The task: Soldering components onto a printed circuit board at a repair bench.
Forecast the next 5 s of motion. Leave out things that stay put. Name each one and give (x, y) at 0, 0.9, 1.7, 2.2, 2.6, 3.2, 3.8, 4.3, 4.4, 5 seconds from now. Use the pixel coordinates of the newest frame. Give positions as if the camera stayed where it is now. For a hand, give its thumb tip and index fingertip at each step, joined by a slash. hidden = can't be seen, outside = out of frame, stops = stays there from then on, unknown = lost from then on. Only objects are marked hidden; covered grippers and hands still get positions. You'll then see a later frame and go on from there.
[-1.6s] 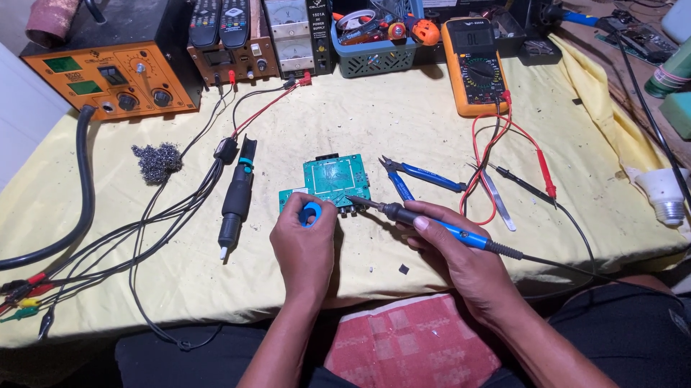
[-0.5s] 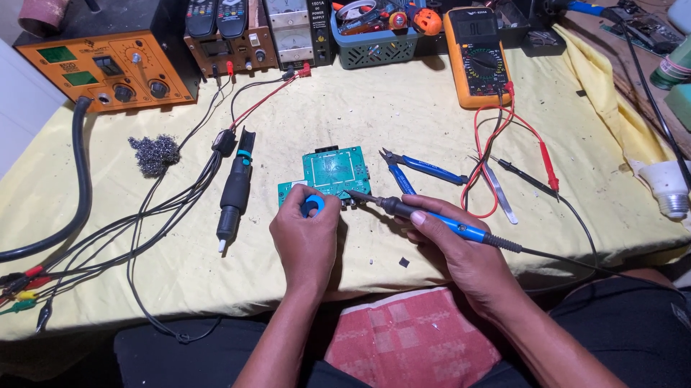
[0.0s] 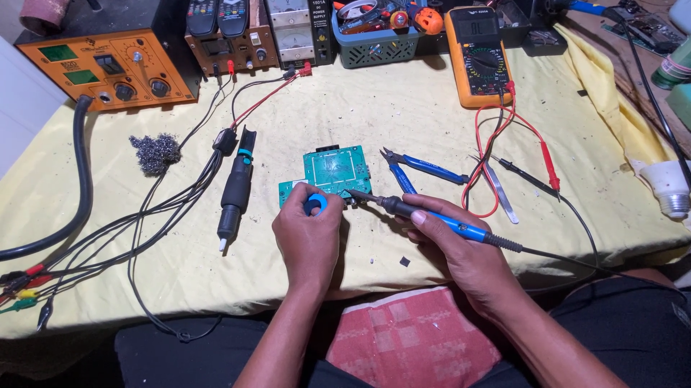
blue and black soldering iron: (437, 220) (437, 219) (444, 216) (450, 212) (454, 212) (469, 214) stops
small blue spool of solder wire: (315, 205) (315, 203) (292, 205) (276, 207) (286, 208) (299, 209) (322, 213) stops
left hand: (329, 199)/(323, 212) (328, 192)/(325, 206) (290, 189)/(301, 200) (285, 182)/(295, 194) (271, 181)/(294, 195) (320, 188)/(317, 210) (341, 195)/(334, 210) stops
right hand: (415, 215)/(403, 197) (414, 216)/(402, 198) (422, 208)/(406, 192) (434, 204)/(420, 188) (438, 204)/(424, 187) (455, 202)/(439, 194) (450, 206)/(435, 199) stops

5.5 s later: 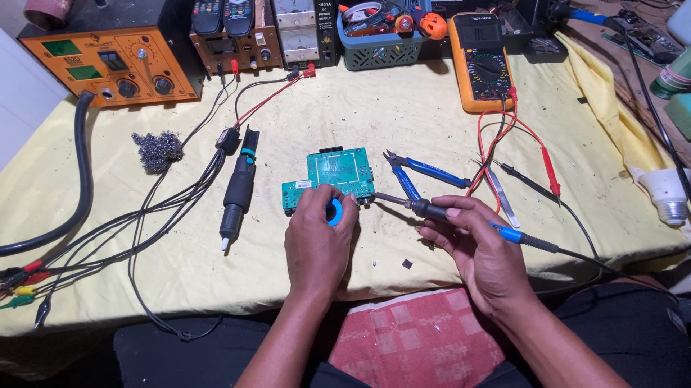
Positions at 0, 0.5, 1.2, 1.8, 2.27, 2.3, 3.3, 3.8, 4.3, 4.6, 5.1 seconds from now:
small blue spool of solder wire: (334, 211) (337, 212) (314, 210) (317, 210) (316, 209) (316, 209) (317, 210) (316, 209) (316, 210) (316, 209) (322, 211)
left hand: (350, 197)/(343, 210) (353, 198)/(344, 211) (329, 190)/(328, 209) (332, 191)/(330, 210) (331, 191)/(329, 210) (331, 191)/(329, 210) (333, 191)/(330, 210) (332, 192)/(329, 210) (332, 191)/(329, 210) (332, 191)/(329, 210) (339, 193)/(334, 207)

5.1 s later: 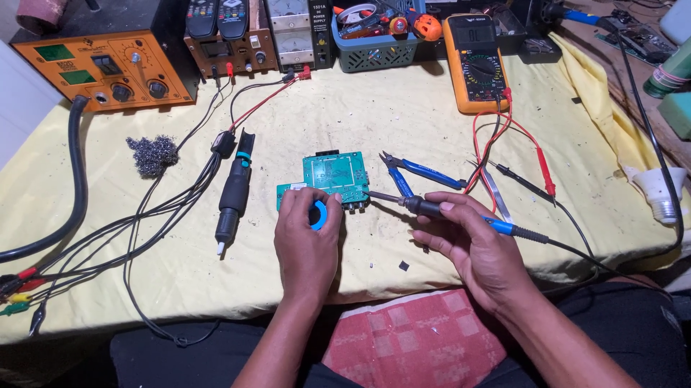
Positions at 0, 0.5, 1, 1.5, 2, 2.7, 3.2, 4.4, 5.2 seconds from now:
small blue spool of solder wire: (317, 214) (332, 212) (335, 212) (336, 211) (307, 210) (308, 210) (295, 209) (291, 211) (300, 216)
left hand: (335, 196)/(330, 210) (347, 197)/(342, 208) (349, 197)/(344, 207) (350, 196)/(345, 205) (324, 189)/(323, 207) (324, 189)/(323, 208) (309, 180)/(315, 202) (308, 186)/(314, 197) (317, 193)/(324, 213)
right hand: (445, 207)/(429, 198) (445, 207)/(428, 199) (444, 207)/(428, 200) (444, 208)/(428, 200) (446, 207)/(430, 200) (446, 207)/(430, 200) (456, 206)/(441, 194) (462, 205)/(444, 192) (464, 206)/(443, 195)

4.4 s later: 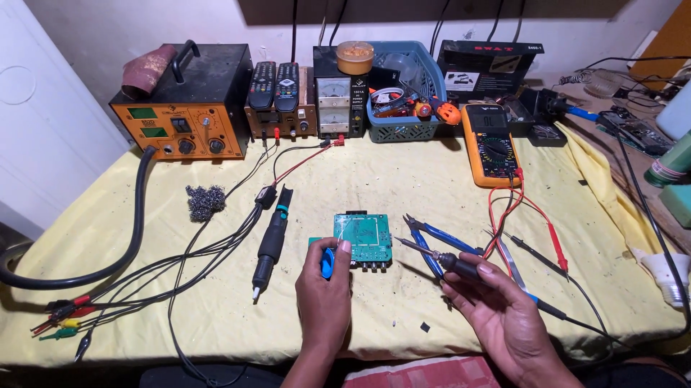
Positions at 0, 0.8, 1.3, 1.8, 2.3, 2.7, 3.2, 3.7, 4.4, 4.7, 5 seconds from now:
left hand: (345, 244)/(348, 254) (352, 250)/(355, 268) (350, 253)/(354, 270) (349, 255)/(355, 268) (349, 254)/(353, 270) (349, 254)/(351, 270) (345, 251)/(351, 269) (347, 251)/(355, 258) (346, 250)/(354, 270) (339, 246)/(354, 269) (343, 252)/(345, 269)

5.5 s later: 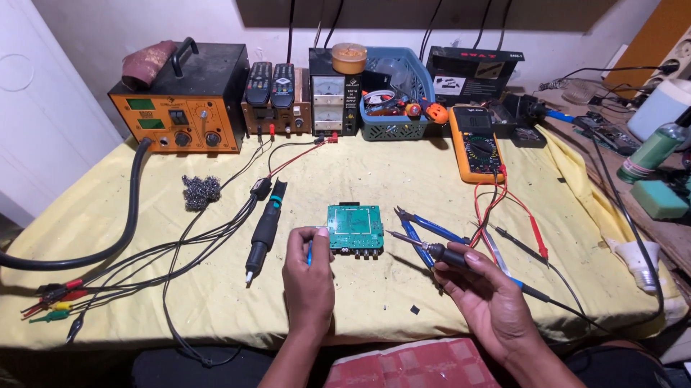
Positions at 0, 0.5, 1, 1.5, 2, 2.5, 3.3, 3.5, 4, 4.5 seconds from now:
blue and black soldering iron: (473, 266) (471, 263) (463, 244) (417, 244) (409, 251) stops
small blue spool of solder wire: (309, 252) (284, 249) (292, 251) (295, 249) (301, 251) stops
left hand: (321, 230)/(329, 244) (294, 226)/(295, 235) (308, 232)/(309, 247) (309, 235)/(311, 243) (312, 240)/(314, 246) stops
right hand: (469, 259)/(452, 248) (469, 258)/(454, 246) (452, 235)/(440, 227) (399, 235)/(394, 224) (388, 244)/(386, 233) stops

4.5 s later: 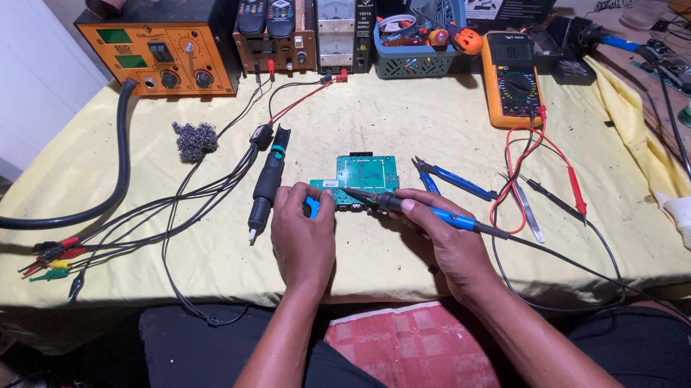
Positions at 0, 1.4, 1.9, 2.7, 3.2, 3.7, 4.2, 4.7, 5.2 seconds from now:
green printed circuit board: (361, 183) (361, 183) (361, 183) (361, 183) (363, 183) (392, 191) (400, 197) stops
blue and black soldering iron: (426, 210) (426, 211) (431, 210) (442, 185) (419, 158) (460, 182) (471, 204) (479, 209) (556, 195)
small blue spool of solder wire: (312, 207) (304, 208) (296, 207) (291, 208) (296, 214) (313, 210) (324, 202) (326, 210) (335, 209)
left hand: (323, 197)/(325, 203) (316, 194)/(318, 200) (308, 187)/(308, 192) (298, 185)/(302, 191) (306, 199)/(310, 208) (331, 191)/(336, 202) (338, 188)/(342, 199) (342, 186)/(342, 196) (350, 186)/(352, 199)
right hand: (404, 203)/(400, 187) (401, 203)/(398, 187) (405, 200)/(401, 186) (428, 166)/(416, 157) (401, 165)/(393, 134) (443, 188)/(433, 152) (460, 207)/(447, 172) (459, 203)/(458, 171) (561, 186)/(523, 167)

